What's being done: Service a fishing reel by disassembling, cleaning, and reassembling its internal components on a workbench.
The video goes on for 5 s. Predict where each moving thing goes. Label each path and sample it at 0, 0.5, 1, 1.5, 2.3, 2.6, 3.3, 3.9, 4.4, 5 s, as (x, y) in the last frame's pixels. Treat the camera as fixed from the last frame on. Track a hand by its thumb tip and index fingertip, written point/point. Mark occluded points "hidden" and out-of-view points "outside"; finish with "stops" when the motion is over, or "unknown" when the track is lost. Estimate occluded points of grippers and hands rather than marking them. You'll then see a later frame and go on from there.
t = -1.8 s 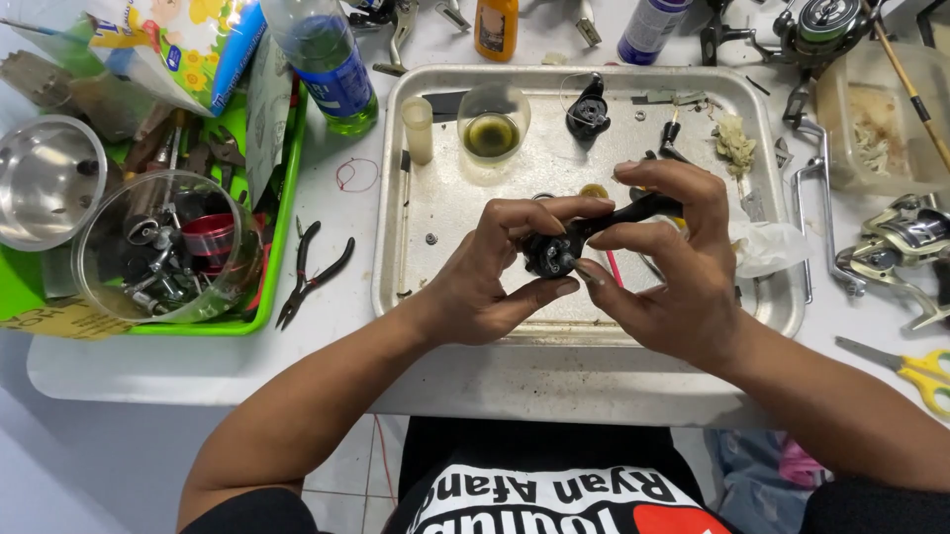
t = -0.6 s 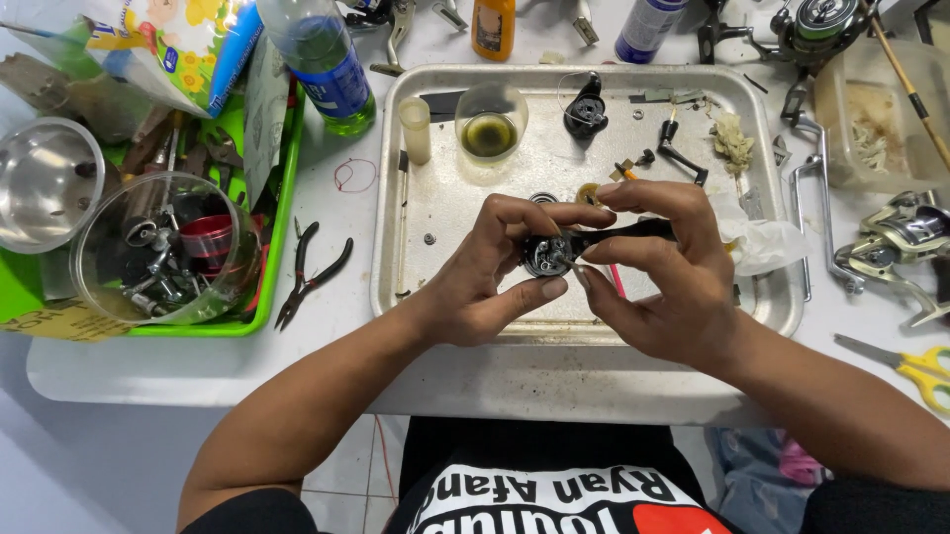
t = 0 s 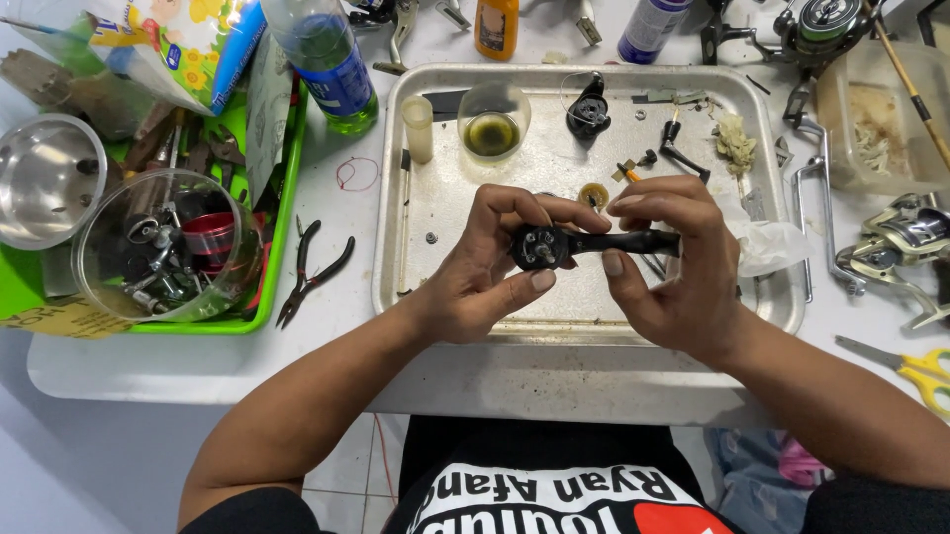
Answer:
black fishing reel body: (564, 245) (570, 249) (565, 250) (561, 255) (563, 261) (563, 260) (567, 261) (564, 266) (550, 268) (564, 267)
left hand: (550, 274)/(543, 231) (567, 283)/(552, 238) (570, 283)/(562, 230) (570, 285)/(565, 230) (571, 292)/(572, 235) (571, 292)/(572, 233) (563, 290)/(569, 230) (525, 258)/(564, 235) (532, 263)/(566, 236) (538, 274)/(563, 246)
right hand: (611, 249)/(635, 209) (581, 250)/(590, 244) (577, 249)/(591, 238) (580, 263)/(585, 241) (587, 259)/(591, 251) (590, 257)/(592, 249) (595, 249)/(604, 246) (598, 265)/(620, 231) (577, 284)/(566, 274) (602, 244)/(611, 228)

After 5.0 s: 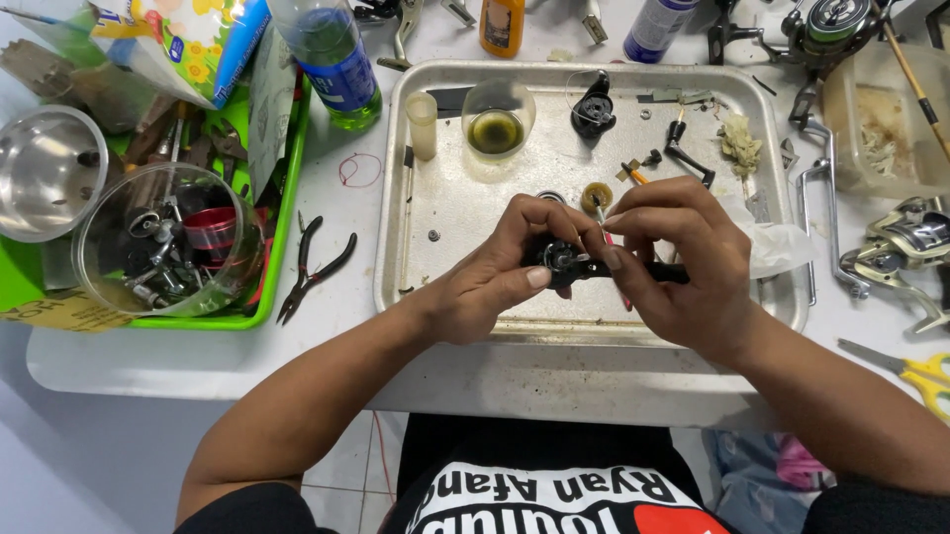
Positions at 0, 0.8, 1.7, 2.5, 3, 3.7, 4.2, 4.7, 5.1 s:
black fishing reel body: (570, 264) (612, 281) (570, 233) (573, 228) (574, 227) (575, 237) (571, 240) stops
left hand: (544, 271)/(569, 243) (579, 310)/(598, 242) (561, 270)/(563, 214) (574, 264)/(573, 215) (580, 265)/(575, 219) (577, 273)/(574, 227) (584, 277)/(573, 217) (586, 281)/(576, 226) (586, 274)/(581, 225)
right hand: (608, 241)/(617, 226) (673, 184)/(620, 188) (579, 304)/(612, 213) (592, 262)/(600, 253) (585, 262)/(601, 269) (578, 274)/(596, 266) (620, 270)/(620, 226) (616, 264)/(608, 242) (603, 273)/(606, 235)

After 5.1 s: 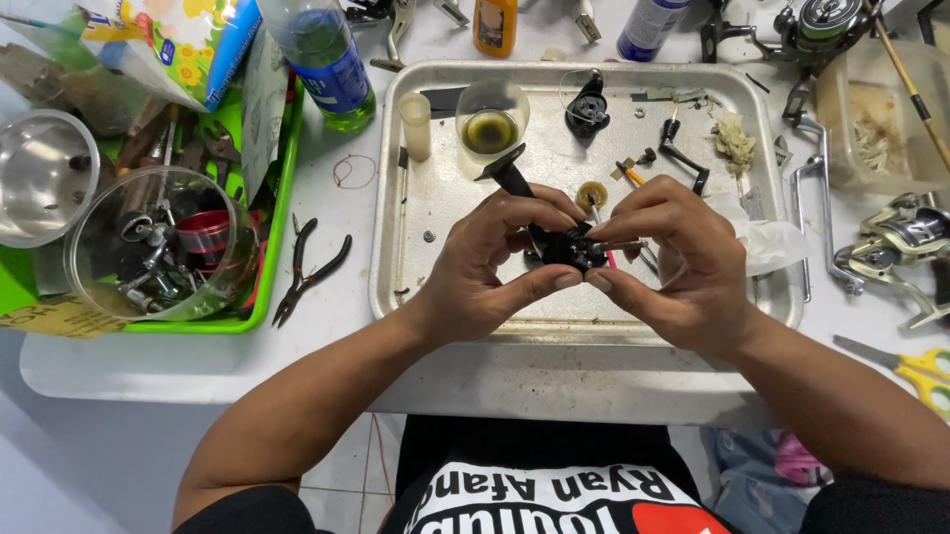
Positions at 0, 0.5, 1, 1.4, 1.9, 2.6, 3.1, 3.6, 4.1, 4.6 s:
black fishing reel body: (561, 243) (560, 245) (560, 249) (560, 249) (559, 251) (560, 257) (553, 257) (546, 256) (541, 257) (548, 276)
left hand: (575, 272)/(569, 223) (576, 271)/(572, 222) (577, 277)/(582, 233) (578, 278)/(574, 232) (581, 277)/(579, 234) (576, 284)/(587, 238) (569, 290)/(575, 242) (548, 281)/(569, 244) (543, 295)/(562, 239) (553, 330)/(578, 273)
right hand: (593, 271)/(594, 233) (592, 270)/(597, 234) (592, 275)/(599, 234) (596, 274)/(595, 236) (595, 275)/(600, 239) (599, 274)/(608, 237) (598, 274)/(591, 254) (583, 287)/(574, 264) (601, 269)/(600, 243) (579, 302)/(588, 270)

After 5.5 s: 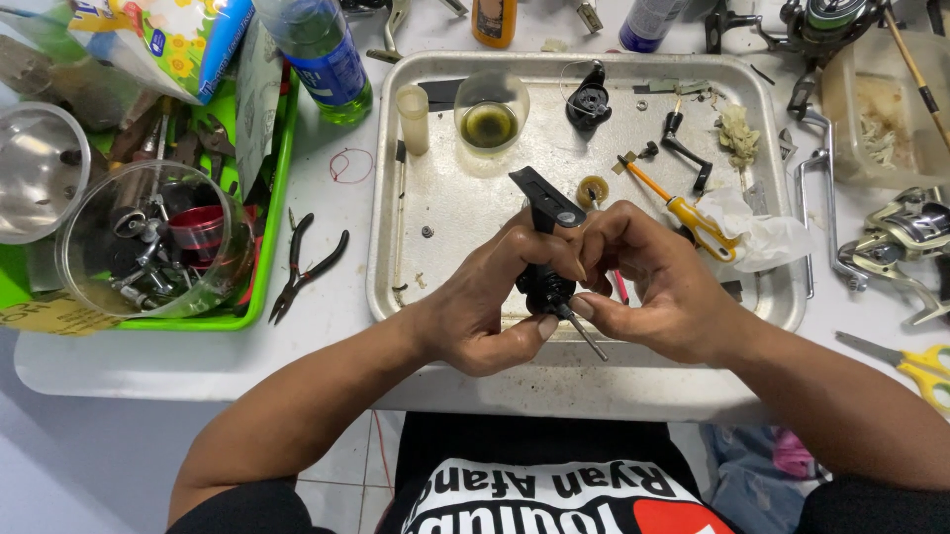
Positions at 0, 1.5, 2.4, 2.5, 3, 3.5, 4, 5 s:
black fishing reel body: (546, 271) (541, 241) stops
left hand: (547, 319)/(580, 271) (542, 272)/(564, 211) (534, 262)/(555, 199) (534, 261)/(556, 198) (536, 273)/(560, 198) (541, 272)/(562, 204) (537, 281)/(561, 205) (528, 285)/(560, 203)
right hand: (575, 304)/(587, 265) (551, 293)/(585, 252) (560, 284)/(578, 240) (562, 283)/(577, 239) (560, 286)/(577, 241) (559, 287)/(577, 249) stops

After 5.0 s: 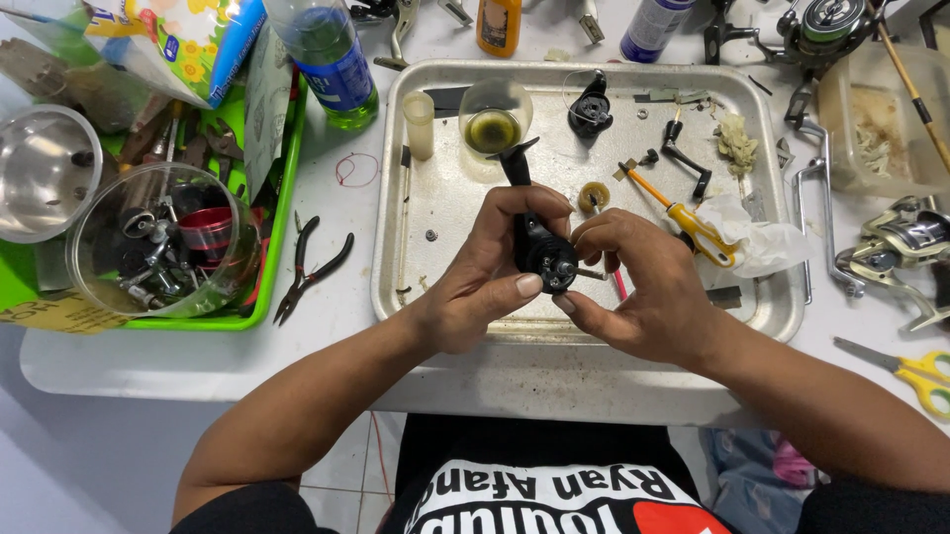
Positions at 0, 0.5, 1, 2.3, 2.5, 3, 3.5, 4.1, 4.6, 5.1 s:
black fishing reel body: (542, 248) (541, 248) (542, 248) (541, 254) (543, 254) (553, 262) (554, 265) (543, 253) (544, 251) (539, 246)
left hand: (532, 290)/(564, 210) (536, 291)/(564, 212) (534, 295)/(565, 213) (526, 281)/(559, 213) (526, 282)/(559, 217) (555, 300)/(589, 234) (561, 306)/(595, 235) (541, 293)/(572, 220) (541, 286)/(576, 223) (533, 281)/(564, 209)
right hand: (560, 295)/(576, 254) (561, 296)/(574, 256) (561, 296)/(574, 254) (557, 297)/(574, 263) (554, 299)/(574, 262) (573, 304)/(595, 260) (577, 299)/(598, 259) (571, 306)/(586, 259) stops

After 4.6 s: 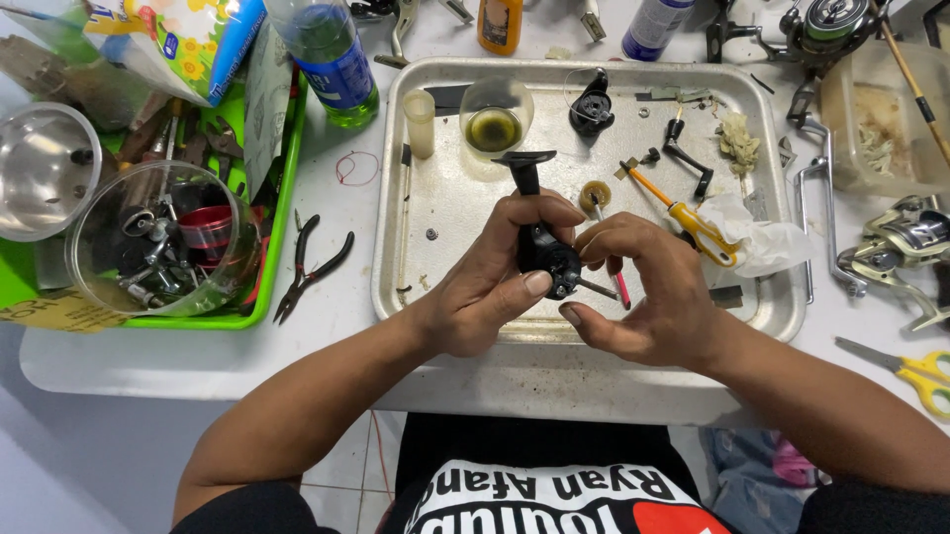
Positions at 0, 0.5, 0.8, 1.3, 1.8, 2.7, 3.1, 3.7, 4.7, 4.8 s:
left hand: (541, 286)/(577, 223) (533, 281)/(565, 208) (529, 279)/(563, 201) (536, 283)/(572, 203) (537, 271)/(575, 200) (561, 266)/(583, 200) (558, 262)/(586, 201) (567, 277)/(587, 205) (565, 291)/(594, 207) (565, 288)/(594, 206)
right hand: (562, 305)/(582, 256) (563, 298)/(584, 254) (564, 296)/(584, 253) (561, 295)/(581, 255) (556, 305)/(582, 253) (585, 266)/(603, 252) (590, 259)/(594, 250) (596, 258)/(598, 256) (584, 268)/(610, 261) (583, 268)/(610, 261)

